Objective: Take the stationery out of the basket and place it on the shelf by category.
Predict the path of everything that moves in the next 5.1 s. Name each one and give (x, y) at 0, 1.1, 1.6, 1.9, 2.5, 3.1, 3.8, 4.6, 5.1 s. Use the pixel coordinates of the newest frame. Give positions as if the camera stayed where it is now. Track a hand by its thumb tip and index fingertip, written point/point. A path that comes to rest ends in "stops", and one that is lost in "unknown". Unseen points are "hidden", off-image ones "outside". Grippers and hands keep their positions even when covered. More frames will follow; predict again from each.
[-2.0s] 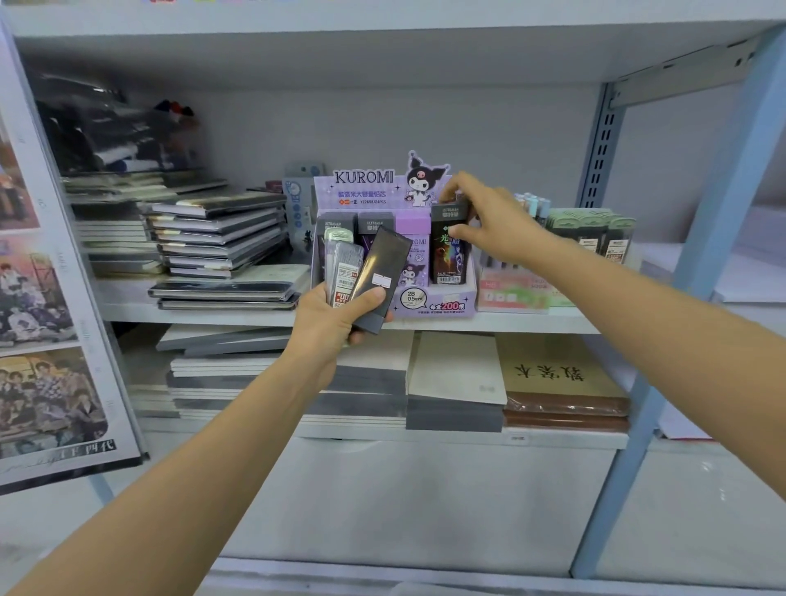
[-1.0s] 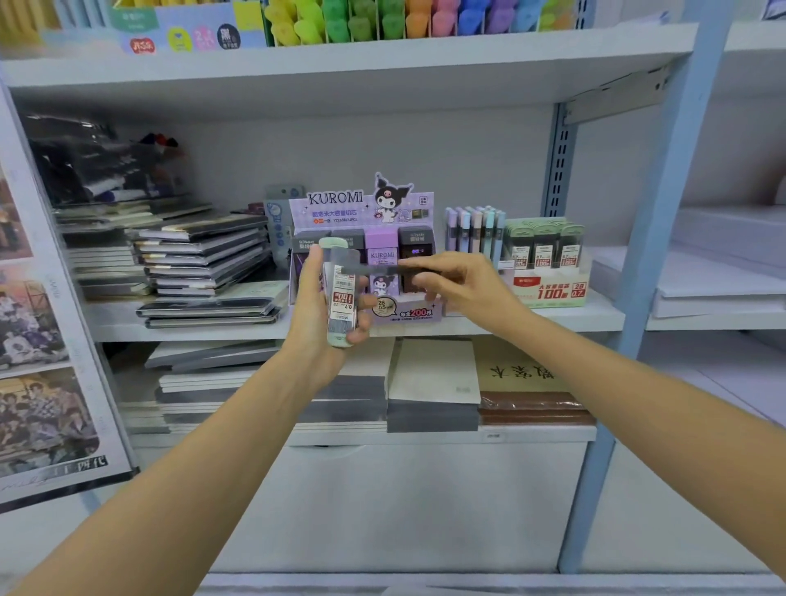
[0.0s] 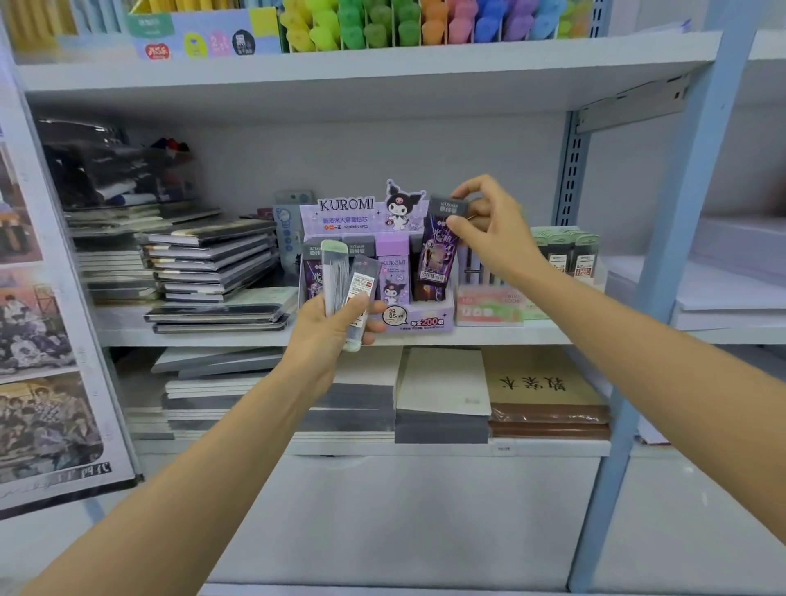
dark holographic pencil lead case: (440, 242) (428, 268) stops
clear lead case with green cap: (359, 302) (406, 315) (498, 328) (557, 307) (553, 245) (537, 259) hidden hidden hidden
clear lead case with green cap: (334, 279) (386, 289) (437, 280) (477, 287) (489, 277) (497, 289) (571, 237) (537, 264) (544, 271)
left hand: (365, 293)/(369, 292) (420, 319)/(417, 308) (475, 309)/(465, 309) (495, 288)/(490, 294) (492, 292)/(494, 290) (504, 295)/(500, 293) (525, 294)/(518, 267) (505, 330)/(500, 266) (512, 423)/(526, 412)
right hand: (451, 221)/(455, 203) (419, 271)/(412, 251) (491, 313)/(497, 312) (546, 280)/(526, 251) (567, 222)/(565, 217) (548, 238)/(538, 214) (593, 203)/(592, 196) (541, 243)/(535, 234) (551, 374)/(543, 374)

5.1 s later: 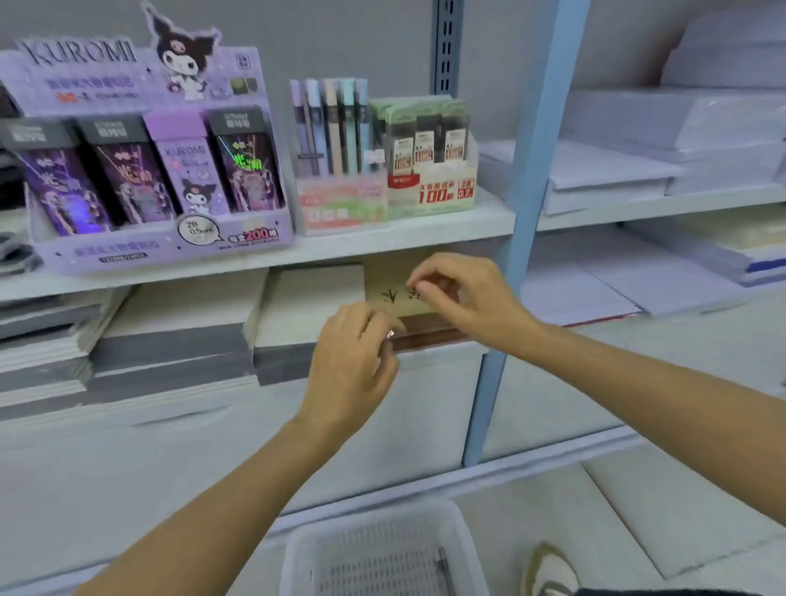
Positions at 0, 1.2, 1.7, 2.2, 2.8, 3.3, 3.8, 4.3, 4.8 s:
pinkish mechanical pencil: (445, 573) outside (429, 549) (372, 366) (305, 60) (291, 101) (292, 121) (298, 120) hidden
gray mechanical pencil with white cap: (441, 575) outside (425, 549) (339, 393) (197, 168) (208, 184) (213, 189) (236, 193) (320, 31)
left hand: (381, 343)/(394, 328) (454, 574)/(452, 571) (425, 518)/(429, 518) (348, 350)/(342, 345) (245, 135)/(228, 131) (245, 152)/(226, 148) (246, 149)/(230, 145) (263, 152)/(243, 145) (300, 197)/(282, 127)
right hand: (418, 281)/(409, 282) (455, 517)/(449, 503) (426, 499)/(423, 496) (388, 311)/(379, 313) outside/(333, 6) (308, 63)/(300, 66) (288, 73)/(283, 71) (268, 48)/(261, 44) outside

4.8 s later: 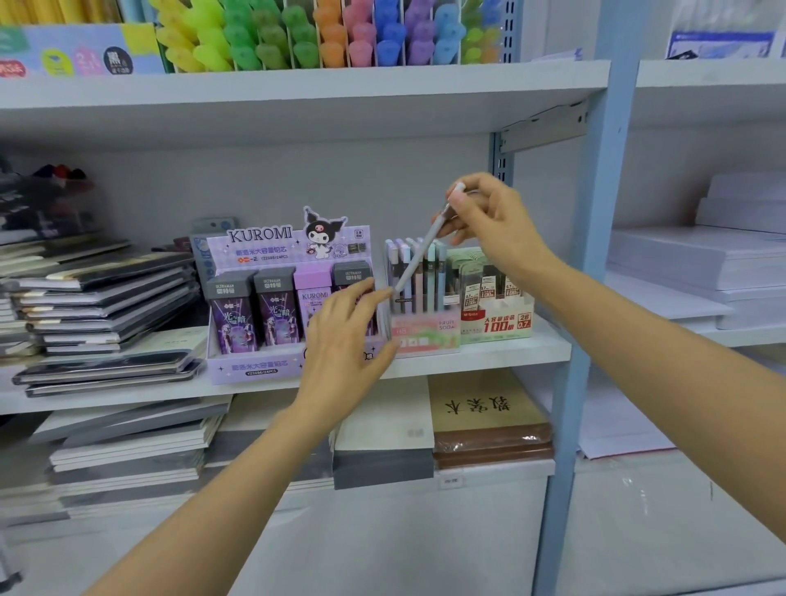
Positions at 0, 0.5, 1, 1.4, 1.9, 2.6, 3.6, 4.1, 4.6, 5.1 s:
gray mechanical pencil with white cap: (427, 241) (409, 274) (402, 276) (400, 277) (395, 288) (395, 288) (395, 288) (395, 288) (395, 288) hidden
left hand: (398, 336)/(388, 286) (391, 357)/(391, 290) (389, 358)/(388, 290) (381, 356)/(387, 291) (359, 371)/(352, 327) (262, 316)/(252, 273) (279, 300)/(262, 254) (305, 283)/(293, 253) (382, 288)/(371, 256) (438, 303)/(407, 230)
right hand: (451, 195)/(446, 201) (416, 239)/(407, 240) (406, 239)/(399, 241) (403, 239)/(398, 241) (390, 258)/(389, 248) (315, 315)/(305, 259) (342, 283)/(339, 234) (402, 237)/(398, 217) (383, 266)/(393, 262) (442, 259)/(434, 233)

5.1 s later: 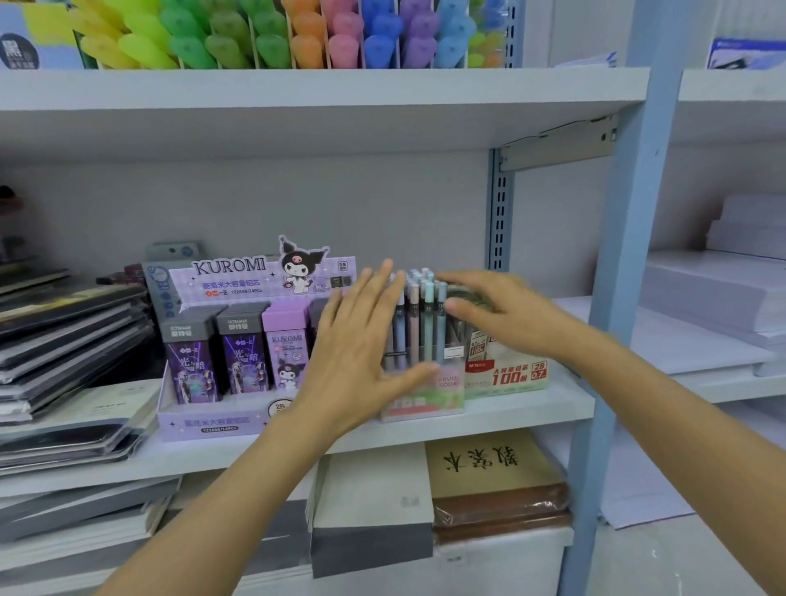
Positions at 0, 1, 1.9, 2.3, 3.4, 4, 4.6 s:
left hand: (442, 362)/(401, 268) (449, 400)/(428, 326) (463, 368)/(441, 311) (499, 364)/(478, 303) (480, 356)/(451, 293) (446, 377)/(418, 314) (435, 379)/(412, 325)
right hand: (443, 300)/(432, 267) (504, 349)/(504, 356) (469, 317)/(472, 302) (547, 316)/(556, 268) (502, 310)/(492, 268) (465, 330)/(456, 284) (467, 337)/(461, 286)

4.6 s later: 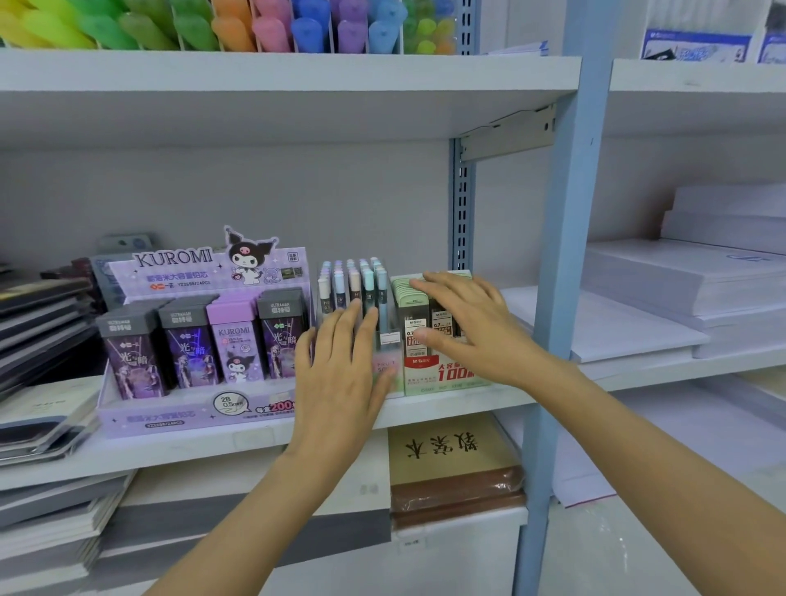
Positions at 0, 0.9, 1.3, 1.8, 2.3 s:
left hand: (387, 368)/(363, 316) (324, 310)/(286, 254) (316, 313)/(290, 261) (191, 341)/(168, 291) (190, 339)/(153, 294)
right hand: (415, 326)/(412, 276) (358, 254)/(358, 235) (346, 283)/(334, 245) (269, 312)/(254, 256) (241, 328)/(230, 277)

